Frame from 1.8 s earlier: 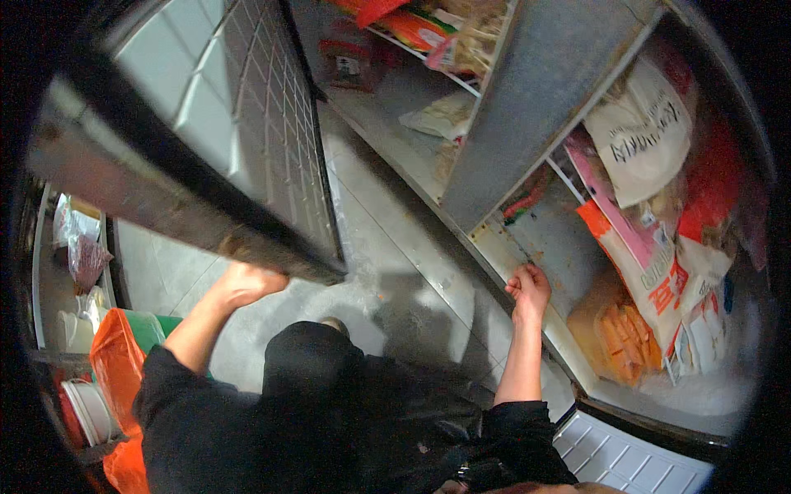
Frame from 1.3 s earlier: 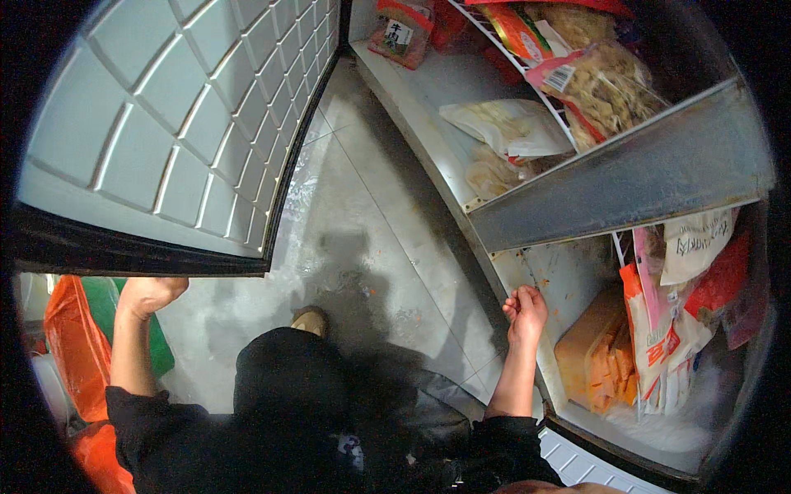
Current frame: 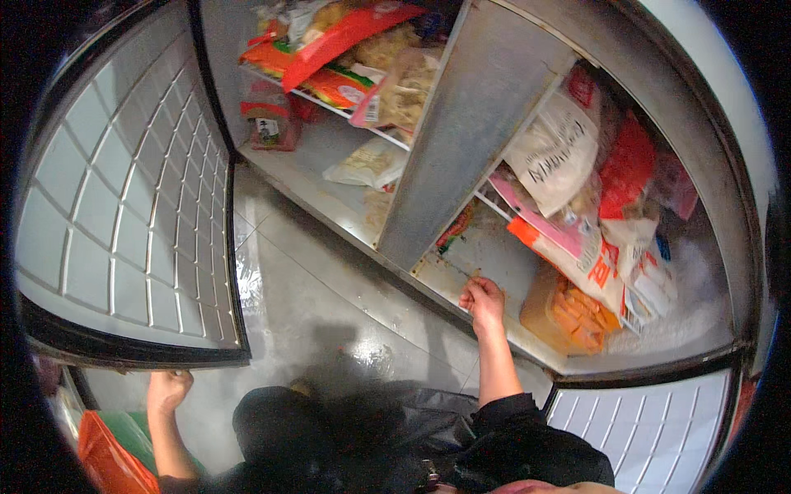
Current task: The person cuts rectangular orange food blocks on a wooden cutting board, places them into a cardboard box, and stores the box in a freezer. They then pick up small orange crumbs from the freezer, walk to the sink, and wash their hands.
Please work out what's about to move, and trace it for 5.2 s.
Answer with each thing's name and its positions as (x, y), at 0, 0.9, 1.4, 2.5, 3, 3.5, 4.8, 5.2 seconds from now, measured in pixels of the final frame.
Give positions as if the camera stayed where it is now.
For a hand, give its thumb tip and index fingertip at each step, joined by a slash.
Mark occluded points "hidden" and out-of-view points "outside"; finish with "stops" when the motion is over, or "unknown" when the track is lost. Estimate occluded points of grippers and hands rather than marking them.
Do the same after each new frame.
steel freezer door with rusty edge: (136, 220) (159, 197) (201, 165) hidden hidden hidden (356, 217) (352, 212)
left hand: (182, 374)/(180, 362) (229, 374)/(230, 334) (264, 335)/(272, 279) unknown
right hand: (470, 283)/(468, 282) (488, 286)/(485, 282) (490, 285)/(485, 281) (485, 307)/(483, 305) (487, 300)/(487, 296) (496, 246)/(501, 238) (475, 252)/(472, 246) (514, 237)/(516, 232)

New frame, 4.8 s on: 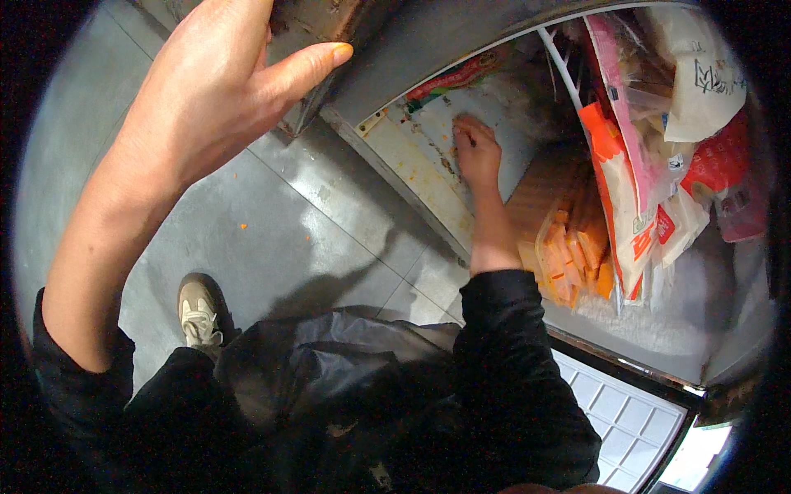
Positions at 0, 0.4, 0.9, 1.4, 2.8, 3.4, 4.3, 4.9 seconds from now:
steel freezer door with rusty edge: (309, 27) (314, 17) (307, 13) (310, 10) (277, 106) stops
handful of small orange crumbs: hidden hidden hidden hidden hidden hidden (376, 234) (317, 250)
left hand: (358, 56)/outside (311, 50)/outside (338, 52)/outside (315, 61)/outside (388, 205)/(396, 211) (400, 201)/(414, 209) (395, 208)/(411, 217) (322, 223)/(328, 228)
right hand: (461, 128)/(459, 120) (510, 132)/(513, 128) (458, 106)/(460, 96) (411, 140)/(409, 123) (437, 159)/(441, 149) (401, 221)/(403, 208) (420, 222)/(427, 209) (360, 236)/(362, 226)

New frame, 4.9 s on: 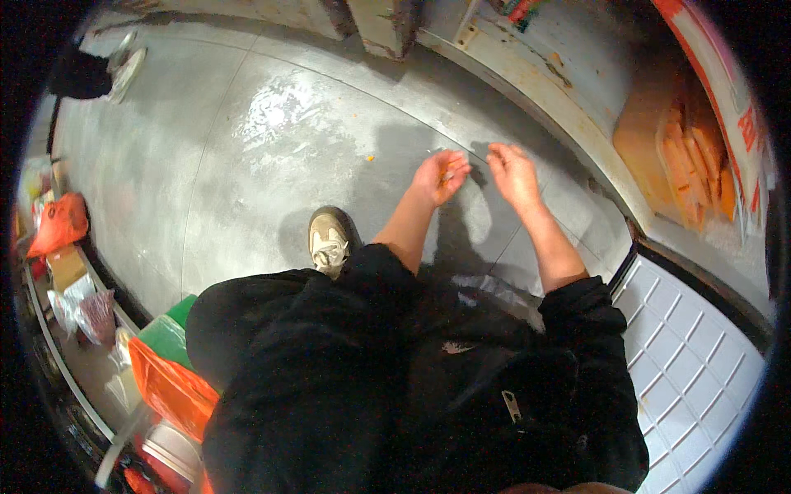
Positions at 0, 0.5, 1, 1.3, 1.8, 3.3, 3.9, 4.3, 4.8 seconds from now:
handful of small orange crumbs: (445, 177) (338, 198) (367, 191) (360, 203) (374, 199) hidden hidden hidden (440, 238)
left hand: (446, 150)/(453, 154) (317, 186)/(329, 179) (351, 178)/(363, 175) (344, 189)/(355, 187) (358, 183)/(371, 181) (435, 244)/(440, 250) (433, 236)/(436, 240) (446, 233)/(447, 237) (443, 227)/(446, 230)
right hand: (485, 155)/(485, 146) (374, 165)/(372, 162) (383, 166)/(381, 162) (379, 167)/(379, 165) (391, 169)/(394, 166) (552, 248)/(558, 242) (542, 211)/(546, 209) (543, 214)/(544, 214) (547, 232)/(545, 229)

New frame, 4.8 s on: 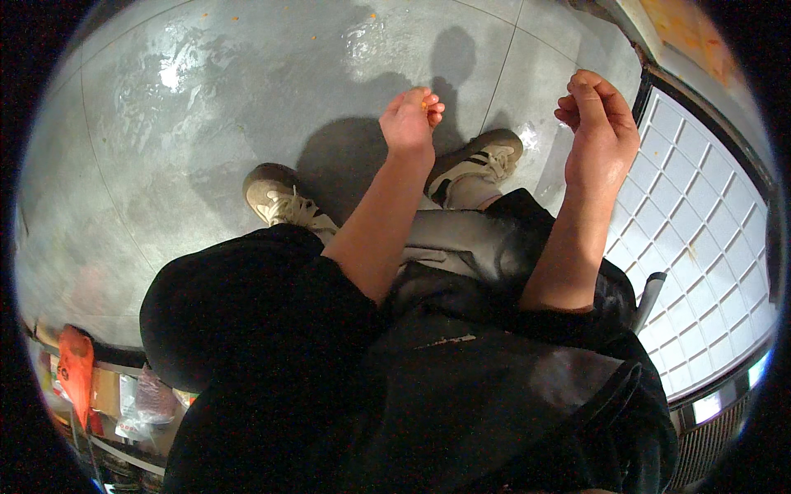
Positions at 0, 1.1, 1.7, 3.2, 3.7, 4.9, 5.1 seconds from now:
handful of small orange crumbs: (425, 104) (298, 88) (284, 86) hidden outside (194, 488) outside
left hand: (423, 89)/(427, 91) (275, 78)/(286, 69) (260, 81)/(272, 69) (264, 78)/(278, 63) outside (157, 473)/(158, 480) unknown
right hand: (582, 79)/(575, 73) (374, 18)/(377, 13) (291, 72)/(287, 72) (281, 94)/(282, 93) (323, 13)/(306, 3) (733, 257)/(733, 247) (753, 319)/(760, 309)

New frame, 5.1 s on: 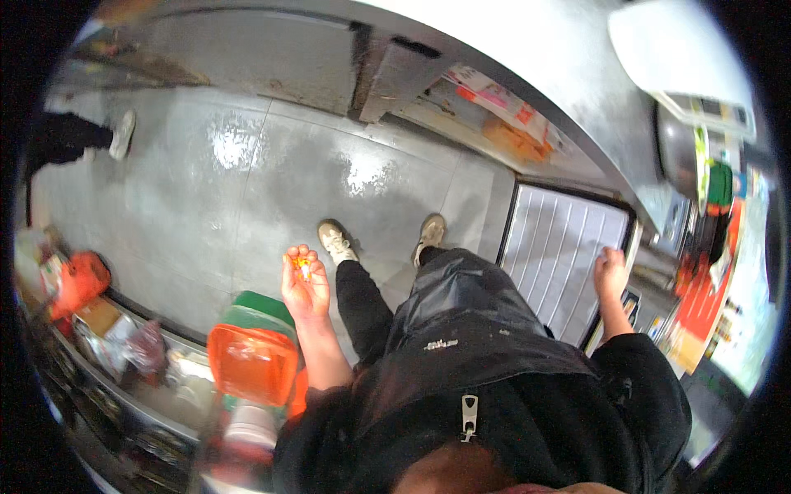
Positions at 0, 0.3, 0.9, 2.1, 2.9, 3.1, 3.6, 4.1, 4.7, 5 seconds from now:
freezer door with white grid lining: (562, 257) (562, 257) (572, 314) hidden hidden hidden hidden hidden hidden hidden
handful of small orange crumbs: (303, 264) (248, 276) (236, 279) outside hidden hidden hidden hidden hidden hidden
left hand: (281, 257)/(292, 252) (221, 262)/(235, 261) (222, 245)/(238, 254) outside unknown
right hand: (603, 260)/(607, 252) (608, 307)/(609, 307) (587, 318)/(584, 318) outside outside outside outside outside outside outside

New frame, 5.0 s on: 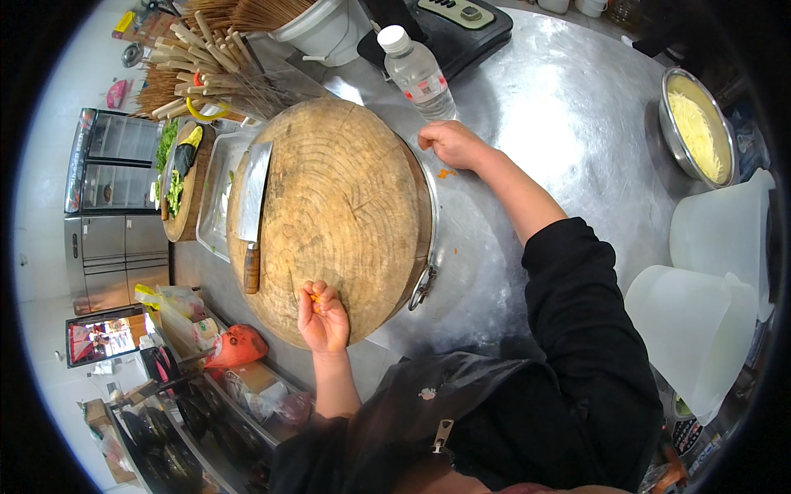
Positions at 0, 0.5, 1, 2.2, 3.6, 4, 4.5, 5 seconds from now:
handful of small orange crumbs: (314, 298) (317, 297) (321, 297) (332, 296) (447, 353) (441, 355) (434, 348) (449, 340)
left hand: (299, 293)/(305, 286) (300, 291)/(307, 287) (304, 289)/(310, 287) (314, 284)/(322, 281) (450, 338)/(461, 342) (441, 341)/(454, 345) (432, 333)/(445, 335) (442, 328)/(457, 326)
right hand: (433, 142)/(421, 146) (441, 161)/(439, 156) (464, 224)/(463, 223) (459, 225)/(465, 223) (474, 312)/(475, 308) (435, 342)/(438, 339) (490, 200)/(490, 198) (469, 272)/(471, 275)

